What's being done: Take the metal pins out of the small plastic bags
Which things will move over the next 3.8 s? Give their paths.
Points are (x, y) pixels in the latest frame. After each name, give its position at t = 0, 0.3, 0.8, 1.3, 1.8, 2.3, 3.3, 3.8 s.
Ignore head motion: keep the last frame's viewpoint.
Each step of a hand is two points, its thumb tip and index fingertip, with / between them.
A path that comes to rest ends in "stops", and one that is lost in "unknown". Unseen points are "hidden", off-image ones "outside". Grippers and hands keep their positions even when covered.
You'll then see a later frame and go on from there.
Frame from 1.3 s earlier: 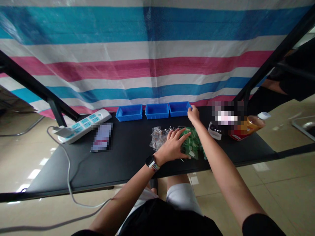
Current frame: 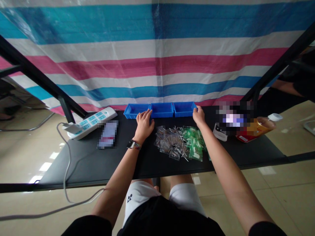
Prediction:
pile of small green and clear bags with metal pins: (180, 142) (180, 142) (180, 142) (183, 142) (182, 139) (177, 134) (170, 135) (174, 136)
left hand: (153, 120)/(153, 110) (154, 120)/(155, 110) (154, 120)/(156, 113) (169, 139)/(170, 123) (179, 151)/(182, 134) (175, 140)/(175, 135) (165, 127)/(163, 127) (179, 130)/(177, 125)
right hand: (195, 108)/(194, 106) (195, 109)/(194, 106) (195, 108)/(194, 106) (198, 141)/(204, 124) (187, 151)/(192, 131) (181, 141)/(181, 127) (175, 127)/(173, 127) (186, 125)/(184, 120)

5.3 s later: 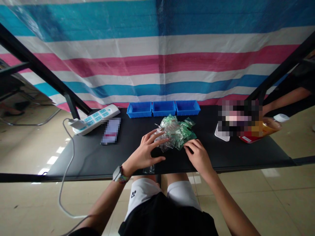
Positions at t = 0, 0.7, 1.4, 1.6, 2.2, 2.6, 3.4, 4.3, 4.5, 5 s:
pile of small green and clear bags with metal pins: (173, 133) (173, 132) (172, 129) (172, 129) (174, 127) (175, 125) (175, 127) (172, 129) (170, 130) (166, 130)
left hand: (165, 158)/(169, 140) (176, 149)/(177, 127) (173, 134)/(169, 119) (173, 133)/(168, 118) (172, 134)/(167, 115) (169, 132)/(164, 117) (173, 138)/(173, 125) (172, 146)/(176, 127) (171, 147)/(173, 128) (171, 143)/(166, 129)
right hand: (186, 146)/(183, 148) (179, 143)/(175, 125) (175, 128)/(175, 127) (175, 126)/(175, 126) (179, 119)/(180, 118) (183, 113)/(185, 112) (177, 118)/(177, 119) (177, 134)/(180, 119) (169, 138)/(171, 122) (169, 133)/(168, 124)

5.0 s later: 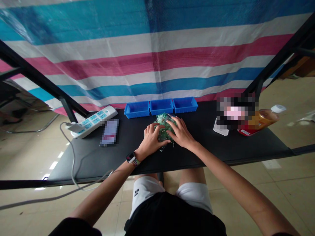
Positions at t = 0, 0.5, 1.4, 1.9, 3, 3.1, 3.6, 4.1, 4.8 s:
white bottle cap: (278, 109) (278, 109) (278, 109) (278, 109) (278, 109) (278, 109) (278, 109) (278, 109) (264, 148)
left hand: (170, 141)/(164, 127) (149, 144)/(157, 130) (153, 133)/(154, 123) (153, 134)/(153, 122) (173, 144)/(171, 127) (173, 142)/(169, 126) (159, 133)/(159, 123) (161, 130)/(162, 120) (174, 144)/(176, 137)
right hand: (167, 131)/(166, 122) (163, 151)/(156, 132) (160, 130)/(157, 127) (171, 113)/(169, 115) (174, 128)/(172, 117) (171, 129)/(168, 118) (174, 134)/(172, 117) (176, 130)/(176, 120) unknown

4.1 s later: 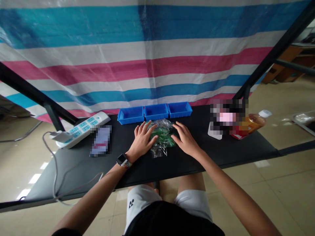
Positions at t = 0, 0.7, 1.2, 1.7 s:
amber drink bottle with red and gold label: (249, 125) hidden hidden (219, 220)
white bottle cap: (265, 114) (256, 157) (240, 227) (232, 217)
left hand: (157, 136)/(157, 126) (171, 152)/(172, 145) outside (243, 216)/(251, 203)

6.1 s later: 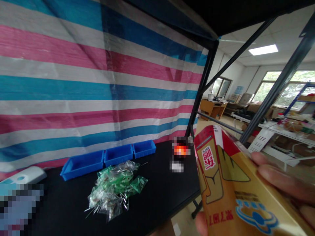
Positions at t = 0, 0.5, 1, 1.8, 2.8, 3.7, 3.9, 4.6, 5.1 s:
amber drink bottle with red and gold label: hidden hidden outside outside outside (201, 167) (203, 158) (196, 161) (196, 161)
white bottle cap: hidden hidden outside outside outside (206, 155) (208, 148) (202, 150) (202, 150)
small clear plastic bag: hidden hidden hidden hidden hidden hidden (128, 166) (120, 169) (121, 168)

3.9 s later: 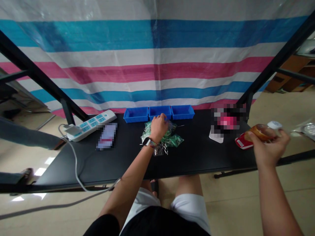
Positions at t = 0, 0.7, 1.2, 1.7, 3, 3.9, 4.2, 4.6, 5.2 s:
amber drink bottle with red and gold label: (257, 136) (249, 136) stops
white bottle cap: (275, 126) (268, 126) stops
small clear plastic bag: (166, 123) (161, 123) (162, 122) (161, 126) (148, 123) (137, 117) stops
small green plastic bag: hidden hidden hidden hidden hidden (163, 127) (161, 127) (161, 124) (183, 114)
left hand: (166, 124)/(167, 119) (162, 121)/(158, 125) (162, 126)/(158, 129) (159, 123)/(160, 129) (150, 120)/(151, 119) (161, 125)/(156, 136) (157, 122)/(158, 132) (160, 124)/(159, 128) (159, 127)/(161, 128)
right hand: (250, 130)/(278, 129) (162, 124)/(165, 124) (165, 124)/(167, 125) (165, 125)/(164, 126) (171, 127)/(170, 128) (163, 126)/(166, 127) (163, 128)/(162, 127) (166, 124)/(166, 117) (177, 116)/(178, 116)

